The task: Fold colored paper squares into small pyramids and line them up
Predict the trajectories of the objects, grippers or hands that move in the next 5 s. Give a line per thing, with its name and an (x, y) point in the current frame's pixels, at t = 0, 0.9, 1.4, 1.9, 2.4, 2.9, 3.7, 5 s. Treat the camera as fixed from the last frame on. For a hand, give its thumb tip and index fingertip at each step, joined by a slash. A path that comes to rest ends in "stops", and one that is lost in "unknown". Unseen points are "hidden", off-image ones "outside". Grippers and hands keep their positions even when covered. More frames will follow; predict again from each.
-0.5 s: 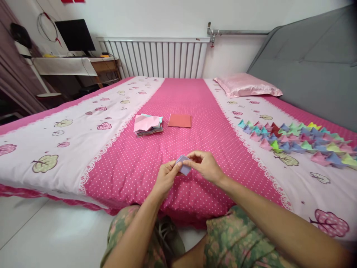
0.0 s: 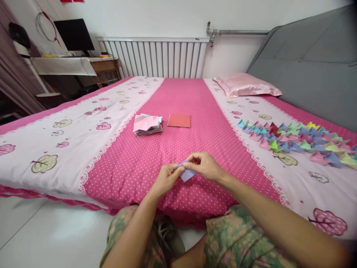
lavender folded paper pyramid: (186, 172) (179, 160) (180, 158) (182, 161) (181, 157) (182, 158) (184, 166) (175, 158)
left hand: (187, 168)/(187, 176) (184, 164)/(183, 163) (180, 161)/(179, 163) (182, 164)/(181, 162) (180, 162)/(181, 162) (180, 161)/(178, 152) (182, 163)/(180, 170) (181, 161)/(179, 149)
right hand: (184, 165)/(185, 166) (185, 158)/(187, 161) (184, 164)/(184, 160) (184, 162)/(184, 160) (184, 162)/(184, 163) (183, 162)/(188, 159) (183, 160)/(183, 164) (183, 159)/(182, 159)

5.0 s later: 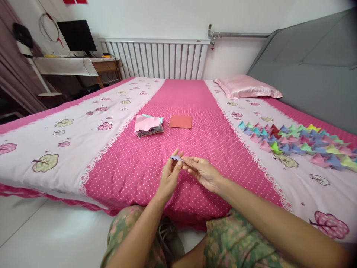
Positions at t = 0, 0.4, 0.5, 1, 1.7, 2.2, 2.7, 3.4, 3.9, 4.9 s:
lavender folded paper pyramid: (176, 159) (177, 160) (177, 161) (182, 165) (185, 164) (185, 162) (185, 163) (187, 164) (182, 160) (184, 167)
left hand: (182, 162)/(180, 149) (182, 164)/(181, 152) (181, 164)/(182, 154) (182, 169)/(187, 158) (185, 166)/(185, 156) (188, 169)/(186, 158) (187, 167)/(186, 170) (187, 168)/(185, 174) (184, 165)/(182, 161) (185, 168)/(187, 167)
right hand: (185, 160)/(183, 159) (182, 166)/(181, 162) (182, 167)/(181, 163) (186, 168)/(177, 159) (190, 162)/(183, 161) (185, 166)/(188, 156) (186, 159)/(183, 162) (187, 157)/(187, 164) (185, 163)/(184, 161) (187, 167)/(186, 167)

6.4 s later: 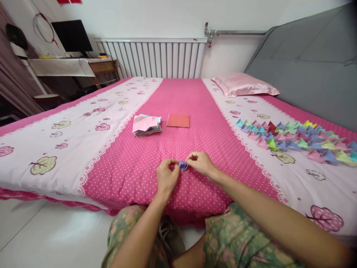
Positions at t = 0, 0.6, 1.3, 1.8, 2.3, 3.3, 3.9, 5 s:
right hand: (189, 161)/(188, 163) (192, 161)/(189, 161) (190, 168)/(183, 168) (190, 169)/(182, 169) (184, 164)/(181, 164) (183, 165)/(184, 166) (186, 162)/(184, 165) (186, 170)/(184, 160)

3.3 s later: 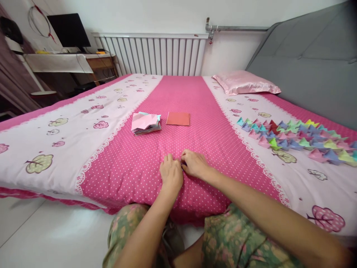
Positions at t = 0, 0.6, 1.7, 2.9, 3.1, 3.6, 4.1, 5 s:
lavender folded paper pyramid: (182, 162) (183, 166) (181, 163) (306, 145) (302, 155) stops
left hand: (177, 163)/(178, 166) (177, 163)/(178, 167) (174, 163)/(175, 157) (173, 156)/(171, 154) (173, 155)/(171, 154) (173, 159)/(173, 157) (173, 163)/(175, 159) (172, 160)/(173, 157)
right hand: (183, 164)/(184, 165) (186, 161)/(184, 164) (186, 169)/(184, 159) (314, 146)/(307, 145) (324, 153)/(317, 152) (314, 151)/(321, 140) (246, 126)/(246, 115) (176, 126)/(177, 121)

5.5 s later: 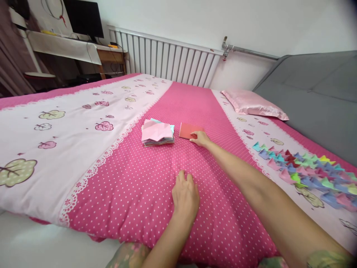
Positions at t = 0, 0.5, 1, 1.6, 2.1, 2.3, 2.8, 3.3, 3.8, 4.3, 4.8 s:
red paper square: (191, 131) (190, 131) (190, 131) (192, 128) (204, 190) (213, 196) (218, 191) (218, 191) (225, 196) (234, 203) (253, 215)
left hand: (192, 183)/(192, 179) (193, 184)/(191, 179) (192, 184)/(191, 180) (193, 184)/(192, 179) (179, 170)/(180, 163) (193, 178)/(193, 168) (201, 186)/(202, 172) (191, 179)/(186, 165) (176, 186)/(183, 172) (184, 193)/(187, 171) (197, 197)/(192, 176)
right hand: (190, 140)/(190, 135) (191, 140)/(190, 136) (192, 139)/(191, 136) (198, 129)/(197, 129) (211, 200)/(205, 196) (211, 202)/(205, 191) (199, 184)/(197, 168) (208, 180)/(209, 167) (222, 181)/(218, 167) (222, 185)/(216, 179) (235, 190)/(218, 174)

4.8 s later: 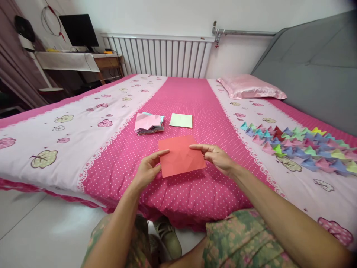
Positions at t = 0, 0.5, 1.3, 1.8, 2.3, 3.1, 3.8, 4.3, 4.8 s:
red paper square: (181, 156) (181, 156) (176, 148) (179, 150) (180, 149) (186, 152) (185, 150) (185, 163) (170, 163)
left hand: (169, 163)/(169, 151) (167, 162)/(167, 152) (170, 162)/(171, 157) (169, 160)/(170, 154) (173, 162)/(171, 154) (181, 167)/(182, 163) (180, 166)/(180, 163) (168, 155)/(180, 161) (172, 159)/(177, 158)
right hand: (204, 159)/(190, 148) (196, 159)/(191, 150) (193, 159)/(191, 153) (192, 153)/(193, 150) (197, 148)/(200, 142) (190, 154)/(190, 155) (190, 154)/(189, 152) (190, 159)/(185, 156) (183, 168)/(178, 164)

